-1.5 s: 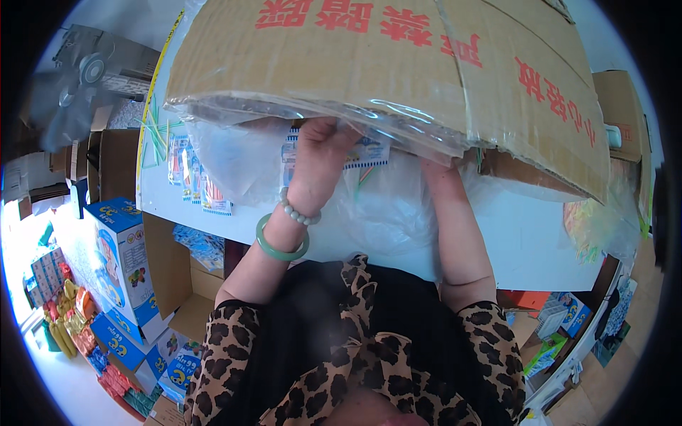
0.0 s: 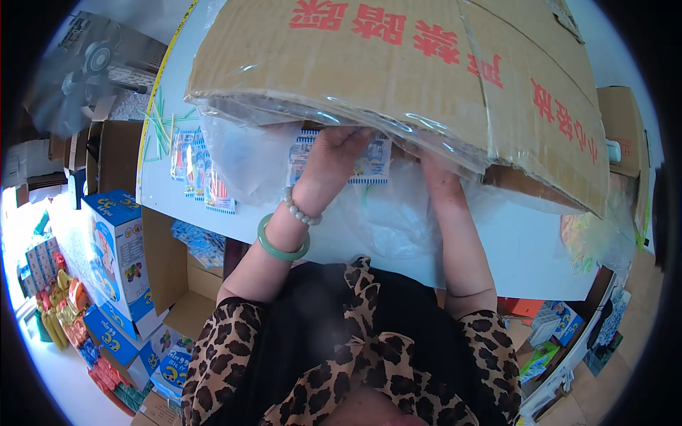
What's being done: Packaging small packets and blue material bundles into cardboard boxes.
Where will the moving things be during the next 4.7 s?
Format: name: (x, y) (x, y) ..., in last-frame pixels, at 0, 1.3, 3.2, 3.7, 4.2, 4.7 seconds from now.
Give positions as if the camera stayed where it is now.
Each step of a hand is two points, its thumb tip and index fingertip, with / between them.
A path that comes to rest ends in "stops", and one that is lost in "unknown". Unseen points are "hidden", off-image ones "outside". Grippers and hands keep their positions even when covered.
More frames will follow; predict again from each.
blue and clear candy packet: (371, 160) (394, 160) (348, 178) (272, 217) (202, 162) hidden
blue and clear candy packet: hidden hidden (284, 183) (284, 183) (316, 164) (327, 161)
left hand: (367, 135)/(377, 131) (391, 158)/(396, 147) (326, 188)/(330, 174) (256, 213)/(258, 207) (210, 170)/(193, 164) (331, 164)/(324, 156)
right hand: (417, 140)/(414, 130) (407, 143)/(399, 131) (351, 190)/(347, 167) (304, 216)/(301, 203) (338, 155)/(355, 156) (359, 165)/(365, 167)

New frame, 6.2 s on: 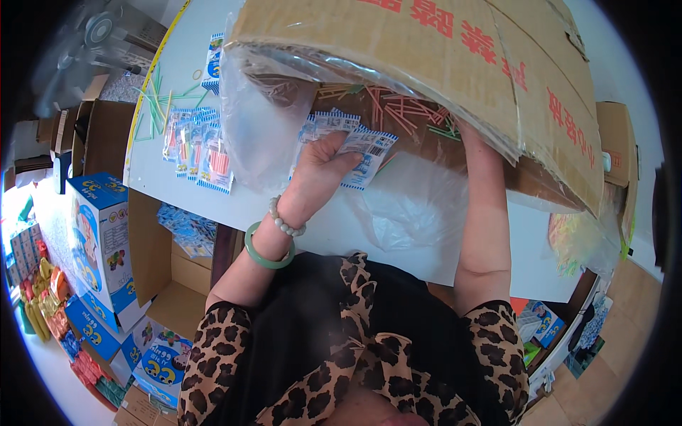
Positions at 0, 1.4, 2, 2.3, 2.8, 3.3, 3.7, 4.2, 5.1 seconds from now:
blue and clear candy packet: (367, 154) (410, 137) (384, 129) (384, 132) (384, 131) (393, 152) (401, 147) (402, 139) (271, 204)
bunch of pink candy straws: hidden hidden hidden hidden (435, 135) (407, 131) (406, 140) (395, 148) hidden
left hand: (358, 158)/(368, 145) (400, 130)/(407, 118) (371, 124)/(379, 101) (373, 114)/(380, 113) (382, 138)/(380, 129) (397, 154)/(398, 141) (405, 151)/(411, 135) (390, 126)/(402, 116) (265, 201)/(266, 192)
right hand: (444, 86)/(464, 58) (398, 122)/(396, 113) (406, 121)/(398, 108) (412, 120)/(410, 112) (430, 130)/(428, 117) (415, 135)/(409, 120) (410, 142)/(398, 125) (429, 127)/(422, 116) (321, 208)/(320, 201)

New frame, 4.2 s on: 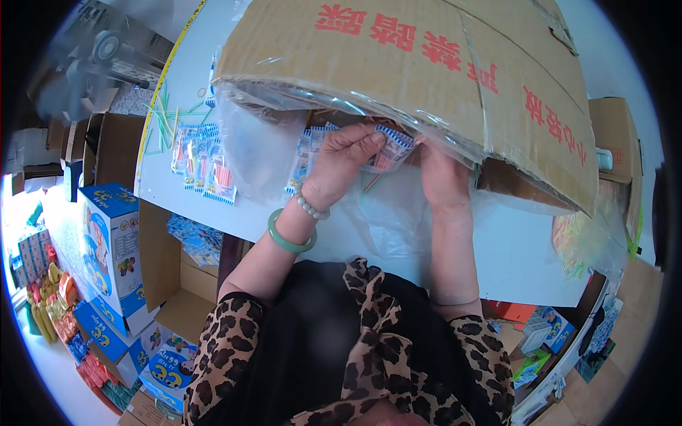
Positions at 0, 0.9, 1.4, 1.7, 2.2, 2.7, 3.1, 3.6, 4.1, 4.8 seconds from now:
blue and clear candy packet: (388, 149) (270, 214) (206, 168) stops
blue and clear candy packet: hidden (324, 158) (330, 155) (342, 152) (372, 178) (395, 201) (382, 148) (380, 150) (378, 153) (367, 148)
left hand: (377, 137)/(389, 127) (264, 212)/(264, 203) (246, 181)/(235, 172) (319, 172)/(310, 160) (369, 182)/(368, 178) (389, 197)/(386, 195) (382, 158)/(381, 149) (413, 147)/(415, 129) (370, 144)/(379, 126) (367, 146)/(372, 126)
right hand: (419, 136)/(413, 125) (317, 217)/(317, 211) (343, 165)/(363, 163) (361, 169)/(364, 171) (411, 105)/(424, 80) (429, 112)/(450, 80) (426, 133)/(431, 120) (390, 140)/(398, 127) (400, 143)/(402, 132) (388, 145)/(405, 123)

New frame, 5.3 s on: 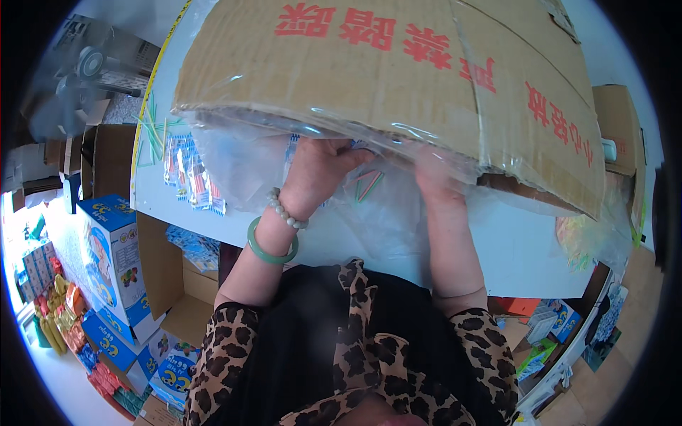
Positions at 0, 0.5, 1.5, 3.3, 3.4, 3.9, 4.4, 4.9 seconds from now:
blue and clear candy packet: (364, 151) (378, 162) (378, 161) (199, 156) (196, 167) stops
bunch of pink candy straws: (422, 152) (400, 141) (389, 152) (201, 163) (197, 170) stops
left hand: (368, 158)/(369, 139) (378, 167)/(382, 153) (379, 166)/(384, 148) (180, 144)/(178, 140) (207, 189)/(198, 191) (344, 229)/(349, 225) (348, 227)/(353, 226) (351, 225)/(352, 225)
right hand: (412, 148)/(417, 132) (404, 146)/(392, 132) (400, 147)/(399, 133) (380, 190)/(362, 183) (380, 193)/(371, 187) (393, 148)/(396, 129) (385, 110)/(389, 72) (359, 126)/(378, 88)

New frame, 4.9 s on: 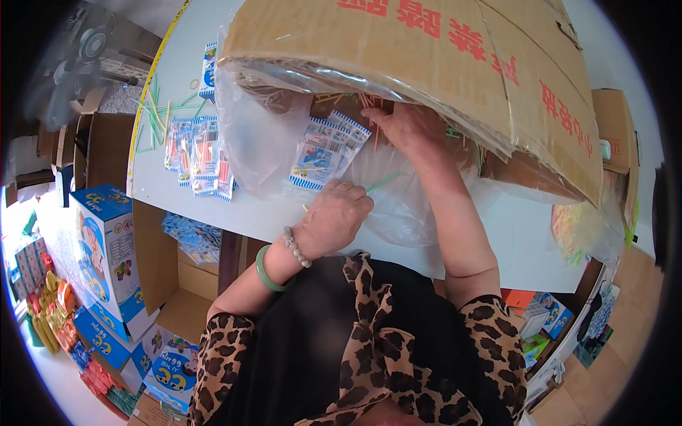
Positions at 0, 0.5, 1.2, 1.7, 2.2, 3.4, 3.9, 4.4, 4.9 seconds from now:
blue and clear candy packet: (321, 152) (321, 152) (321, 152) (321, 152) (321, 152) (317, 137) (322, 146) (373, 157) (362, 157)
left hand: (358, 213)/(358, 213) (359, 212)/(358, 212) (370, 216)/(377, 201) (396, 131)/(393, 108) (414, 133)/(410, 118) (321, 146)/(296, 126) (301, 134)/(301, 130) (369, 134)/(370, 138) (355, 150)/(345, 145)
right hand: (367, 115)/(387, 80) (402, 90)/(406, 69) (413, 109)/(419, 96) (403, 124)/(403, 107) (388, 120)/(387, 112) (396, 110)/(397, 104) (390, 112)/(394, 100) (416, 118)/(413, 115) (409, 124)/(405, 116)

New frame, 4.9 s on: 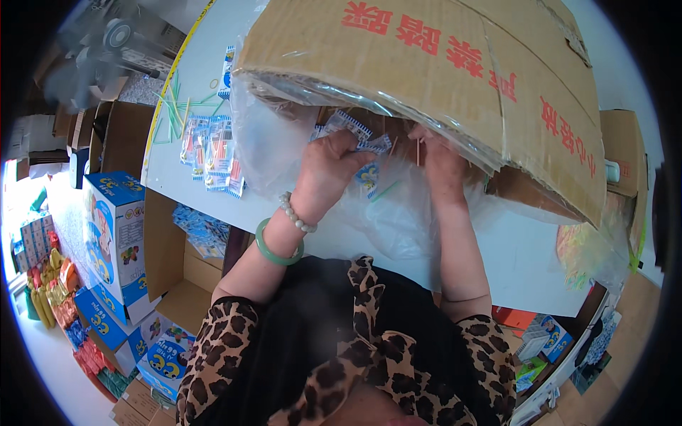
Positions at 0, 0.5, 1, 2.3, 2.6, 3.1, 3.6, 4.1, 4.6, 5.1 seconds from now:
blue and clear candy packet: (370, 167) (382, 182) (383, 181) (382, 187) (382, 180) (383, 186) (385, 187) (386, 188) (381, 187) (376, 184)
bunch of pink candy straws: (420, 133) (401, 138) (404, 140) (406, 147) (423, 148) (412, 155) (424, 159) (421, 155) (419, 160) (398, 165)
left hand: (364, 159)/(356, 154) (384, 170)/(378, 163) (379, 162)/(375, 163) (381, 181)/(382, 171) (376, 179)/(381, 163) (383, 177)/(386, 167) (384, 180)/(390, 164) (383, 180)/(388, 169) (396, 175)/(405, 163) (380, 164)/(392, 159)
right hand: (419, 137)/(417, 129) (405, 128)/(397, 117) (403, 134)/(398, 122) (399, 142)/(393, 129) (414, 139)/(407, 127) (395, 148)/(400, 135) (415, 150)/(418, 144) (418, 143)/(419, 135) (401, 155)/(391, 154) (397, 194)/(397, 148)

